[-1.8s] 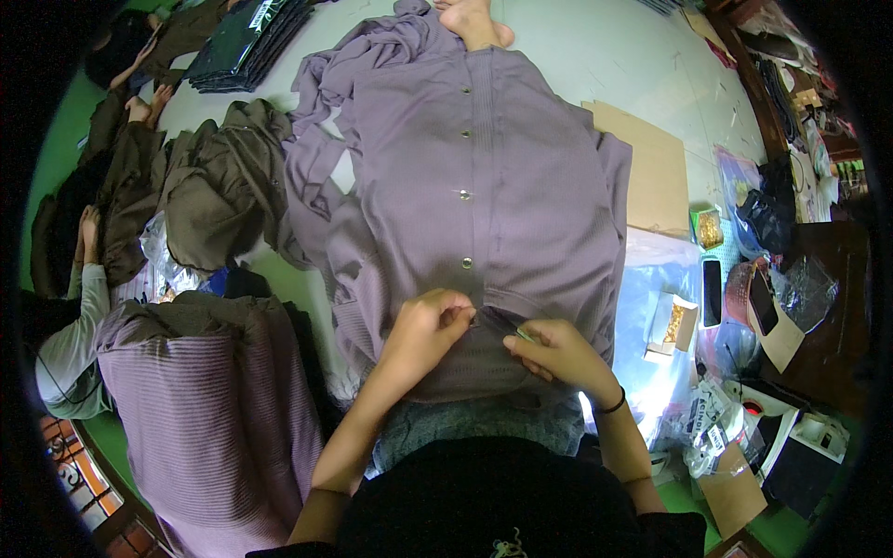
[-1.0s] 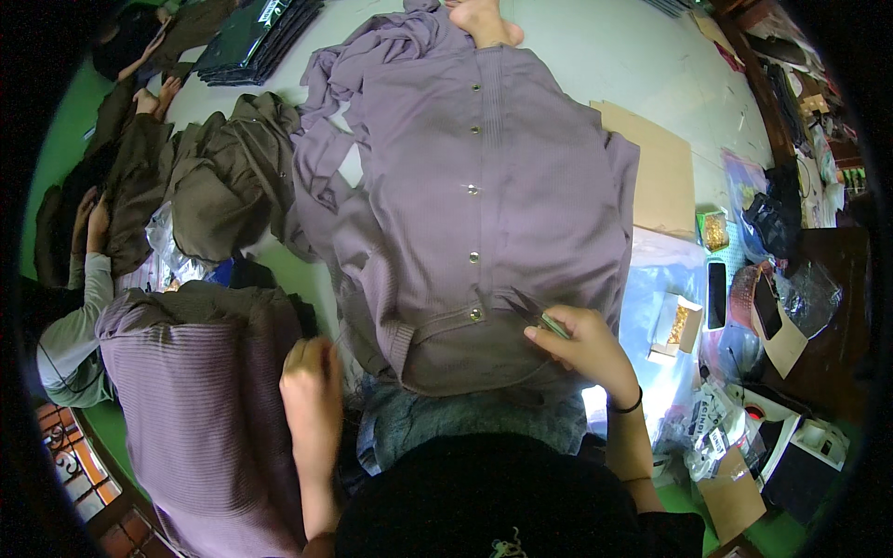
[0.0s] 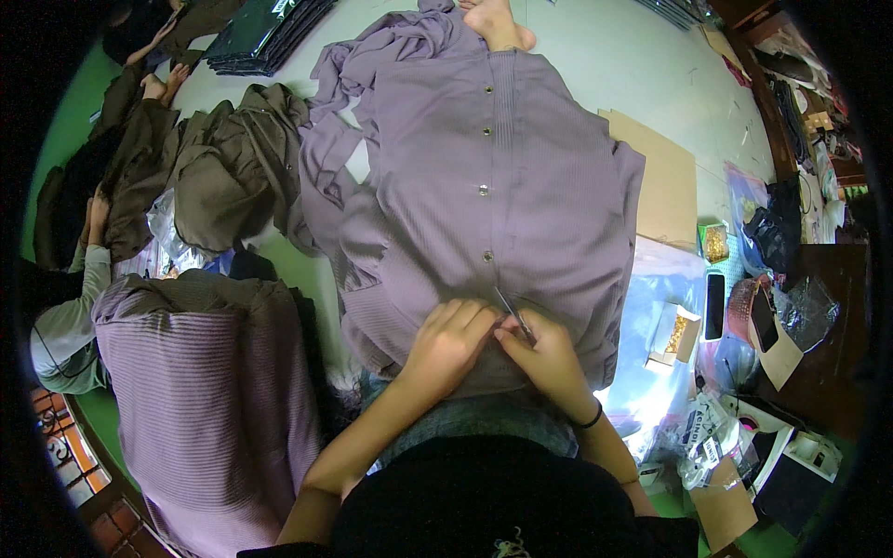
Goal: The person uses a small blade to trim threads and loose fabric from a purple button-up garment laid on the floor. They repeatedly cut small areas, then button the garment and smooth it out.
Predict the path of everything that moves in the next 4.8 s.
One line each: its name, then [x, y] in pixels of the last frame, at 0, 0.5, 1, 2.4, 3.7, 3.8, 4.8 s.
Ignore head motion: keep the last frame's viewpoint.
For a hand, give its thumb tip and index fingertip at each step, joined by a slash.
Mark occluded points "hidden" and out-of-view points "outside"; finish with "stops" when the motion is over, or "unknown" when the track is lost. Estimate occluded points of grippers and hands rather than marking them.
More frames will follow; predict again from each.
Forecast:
thread snips: [515, 314] [553, 318] [504, 331] [545, 237] [543, 247] [538, 250] [547, 182]
left hand: [488, 334]/[489, 321] [481, 323]/[476, 317] [475, 306]/[470, 302] [334, 370]/[326, 376] [482, 233]/[484, 231] [479, 231]/[481, 229] [308, 306]/[309, 307]
right hand: [500, 335]/[508, 329] [531, 338]/[552, 328] [500, 351]/[526, 344] [536, 253]/[563, 248] [536, 258]/[561, 254] [531, 265]/[556, 260] [539, 195]/[563, 191]

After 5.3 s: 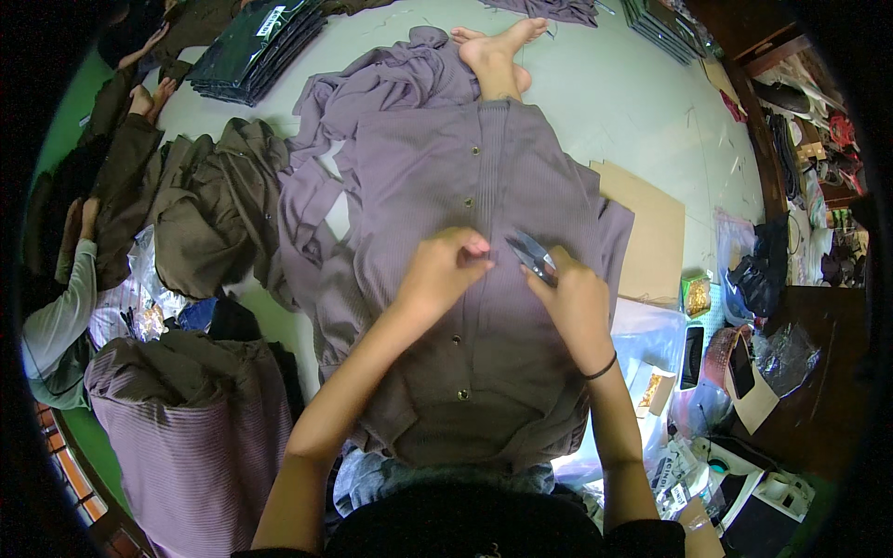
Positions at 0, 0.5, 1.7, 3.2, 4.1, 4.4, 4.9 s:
thread snips: [534, 257] [534, 263] [548, 266] [482, 327] [526, 195] [528, 173] [539, 150]
left hand: [487, 261]/[480, 246] [489, 250]/[487, 246] [460, 241]/[456, 239] [321, 429]/[319, 424] [495, 196]/[473, 171] [505, 191]/[485, 171] [498, 177]/[493, 176]
right hand: [528, 272]/[552, 270] [524, 276]/[547, 271] [529, 279]/[556, 275] [483, 346]/[505, 333] [525, 211]/[543, 202] [521, 189]/[543, 181] [531, 157]/[551, 164]

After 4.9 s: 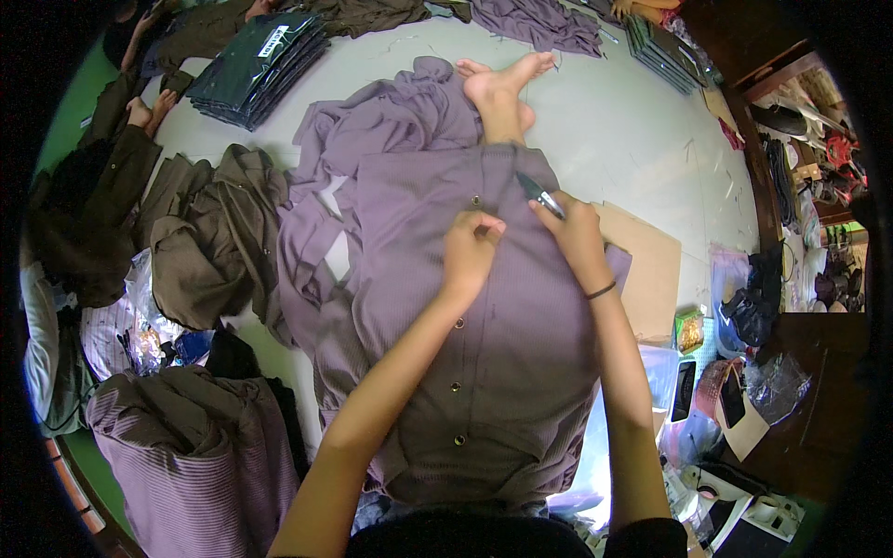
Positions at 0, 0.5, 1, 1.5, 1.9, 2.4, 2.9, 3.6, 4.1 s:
thread snips: [541, 197] [525, 246] [521, 230] [513, 221] [505, 213] [505, 217] [520, 211] [549, 343] [536, 393]
left hand: [500, 225]/[495, 223] [476, 209]/[475, 210] [472, 192]/[464, 191] [483, 194]/[475, 192] [471, 184]/[472, 183] [473, 184]/[472, 186] [460, 170]/[462, 173] [321, 465]/[322, 464] [347, 432]/[336, 433]
right hand: [533, 204]/[553, 211] [520, 258]/[537, 257] [513, 244]/[535, 247] [506, 237]/[530, 239] [496, 225]/[520, 231] [498, 226]/[519, 231] [509, 220]/[532, 230] [533, 354]/[552, 347] [525, 408]/[536, 400]

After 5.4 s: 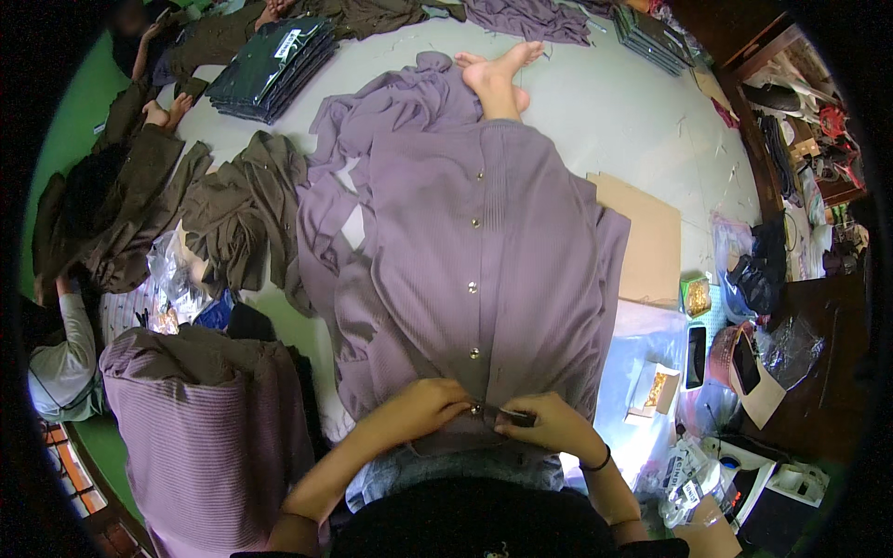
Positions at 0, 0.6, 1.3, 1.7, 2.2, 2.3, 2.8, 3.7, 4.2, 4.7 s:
thread snips: [513, 414] [548, 316] [577, 289] [566, 308] [552, 329] [544, 327] [547, 325] [544, 323] [529, 323] [524, 318]
left hand: [466, 407]/[469, 398] [522, 146]/[509, 144] [497, 368]/[516, 357] [526, 307]/[520, 294] [505, 310]/[502, 308] [505, 313]/[503, 311] [492, 314]/[501, 314] [503, 307]/[503, 299] [496, 306]/[494, 300] [495, 309]/[494, 302]
right hand: [501, 428]/[500, 415] [534, 324]/[526, 329] [563, 291]/[568, 291] [554, 299]/[561, 309] [538, 341]/[562, 340] [536, 340]/[558, 338] [539, 338]/[561, 342] [537, 336]/[561, 342] [526, 337]/[548, 338] [521, 331]/[544, 333]

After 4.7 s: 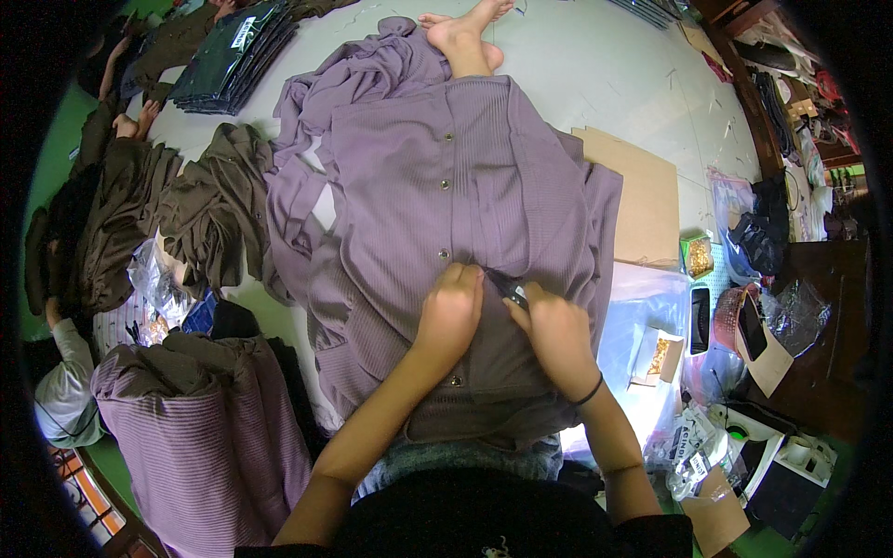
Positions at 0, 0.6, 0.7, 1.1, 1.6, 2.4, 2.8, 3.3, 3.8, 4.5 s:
thread snips: [509, 289] [553, 271] [553, 265] [486, 129] [457, 99] [500, 291] [497, 278] [518, 287] [526, 283] [528, 307]
left hand: [477, 282]/[475, 274] [300, 387]/[301, 392] [311, 419]/[312, 421] [324, 407]/[318, 398] [309, 368]/[305, 370] [444, 301]/[462, 284] [427, 301]/[444, 267] [477, 295]/[483, 282] [491, 296]/[491, 287] [490, 275]/[489, 271]
right hand: [507, 304]/[533, 304] [543, 284]/[566, 285] [541, 275]/[563, 277] [466, 142]/[487, 147] [446, 120]/[449, 112] [482, 300]/[502, 290] [482, 285]/[498, 283] [503, 298]/[506, 293] [512, 285]/[516, 281] [520, 321]/[547, 325]

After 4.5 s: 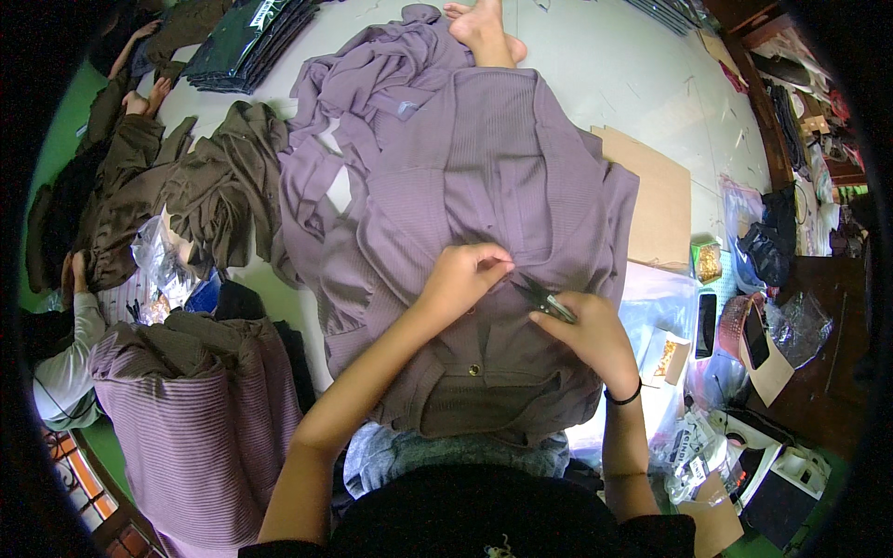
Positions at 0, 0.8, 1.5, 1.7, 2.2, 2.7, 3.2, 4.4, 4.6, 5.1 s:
thread snips: [546, 300] [536, 298] [530, 296] [531, 297] [532, 281] [544, 259] [555, 247] [522, 240] stops
purple button-up garment: [481, 241] [480, 238] [480, 236] [480, 236] [479, 259] [480, 259] [485, 245] [478, 243] stops
left hand: [508, 266]/[506, 263] [506, 267]/[507, 262] [508, 267]/[509, 262] [506, 264]/[507, 258] [305, 397]/[306, 397] [368, 298]/[367, 282] [468, 271]/[470, 259] [385, 120]/[384, 122] [402, 120]/[400, 110] [300, 111]/[301, 108]
right hand: [537, 314]/[563, 320] [532, 308]/[545, 307] [529, 309]/[544, 305] [530, 309]/[544, 306] [547, 300]/[541, 267] [558, 273]/[549, 244] [550, 250]/[551, 233] [510, 251]/[515, 227] stops

